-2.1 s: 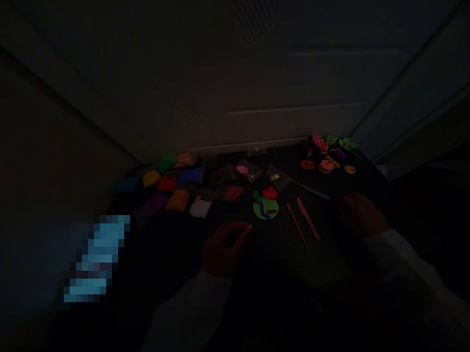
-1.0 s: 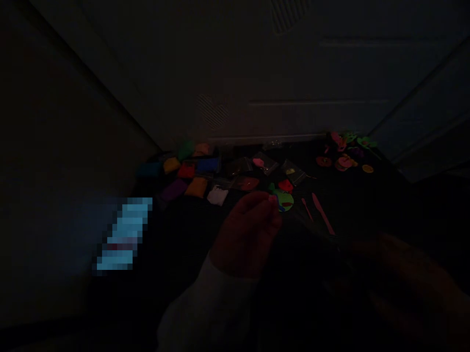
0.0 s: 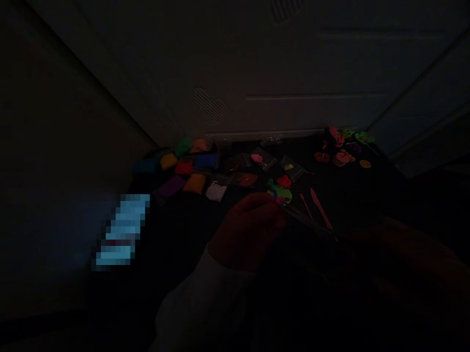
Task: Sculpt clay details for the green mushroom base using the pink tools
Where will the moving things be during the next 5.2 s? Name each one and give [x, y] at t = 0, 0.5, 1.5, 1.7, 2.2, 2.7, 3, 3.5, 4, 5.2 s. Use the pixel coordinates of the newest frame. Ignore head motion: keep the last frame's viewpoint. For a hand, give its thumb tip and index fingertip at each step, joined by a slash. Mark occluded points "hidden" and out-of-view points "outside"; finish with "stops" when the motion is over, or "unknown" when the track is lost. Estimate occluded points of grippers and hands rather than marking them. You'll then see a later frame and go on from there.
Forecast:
black-handled scissors: [334, 238] [333, 239] [330, 246] [330, 246] [331, 247] [330, 247] [330, 248] [329, 247] [326, 244] [319, 223]
small pink clay piece: [280, 201] [280, 205] [280, 209] [279, 210] [281, 214] [281, 214] [282, 215] [282, 216] [276, 212] [269, 203]
left hand: [278, 205]/[273, 203] [278, 209]/[275, 205] [277, 212]/[276, 204] [277, 213]/[275, 204] [279, 216]/[277, 208] [277, 219]/[276, 211] [277, 219]/[275, 210] [277, 222]/[275, 210] [273, 219]/[270, 211] [265, 212]/[263, 201]
right hand: [372, 271]/[348, 236] [372, 272]/[347, 238] [367, 273]/[344, 243] [365, 279]/[345, 246] [364, 279]/[342, 247] [366, 277]/[343, 248] [367, 277]/[343, 246] [365, 276]/[340, 249] [356, 266]/[333, 243] [351, 250]/[332, 220]

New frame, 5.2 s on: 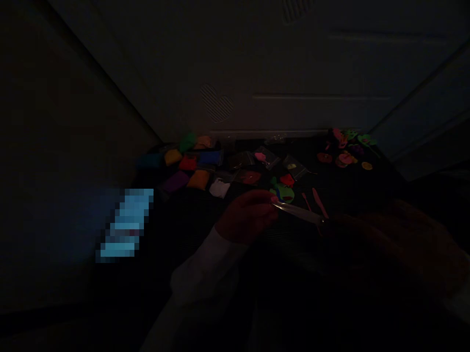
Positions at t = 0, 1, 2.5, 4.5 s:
black-handled scissors: [322, 221] [298, 227] [290, 229] [281, 223]
small pink clay piece: [275, 200] [262, 215] [258, 216] [247, 209]
left hand: [270, 209]/[269, 198] [220, 211]/[223, 207] [214, 210]/[214, 208] unknown
right hand: [352, 248]/[336, 218] [318, 232]/[306, 225] [306, 240]/[296, 227] [331, 220]/[320, 213]

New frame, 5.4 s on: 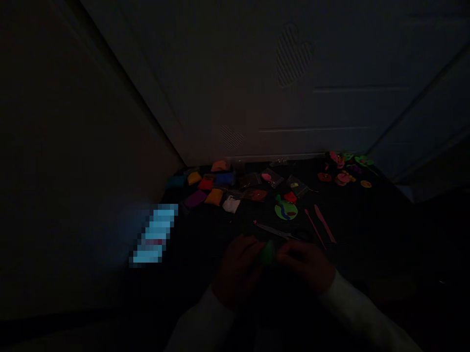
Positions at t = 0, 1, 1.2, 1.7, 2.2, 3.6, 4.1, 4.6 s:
bag of green clay: [267, 253] [256, 254] [257, 249] [258, 246] [258, 241] [275, 268] [273, 269] [267, 262]
left hand: [259, 264]/[263, 245] [257, 269]/[259, 275] [260, 267]/[262, 273] [264, 262]/[265, 262] [265, 257]/[266, 261] [278, 282]/[276, 256] [278, 284]/[274, 260] [269, 278]/[268, 252]
right hand: [278, 257]/[278, 259] [268, 270]/[269, 272] [271, 265]/[273, 269] [274, 263]/[269, 259] [275, 260]/[268, 257] [288, 274]/[278, 266] [284, 275]/[278, 272] [295, 261]/[293, 260]

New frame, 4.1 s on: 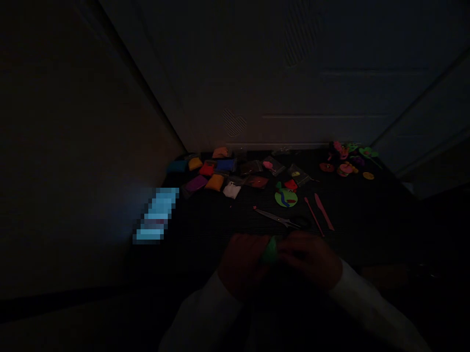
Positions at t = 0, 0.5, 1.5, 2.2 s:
left hand: [275, 263]/[272, 243] [266, 258]/[266, 234] stops
right hand: [280, 255]/[275, 253] [293, 242]/[290, 242] [294, 243]/[292, 242] [277, 249]/[268, 244]

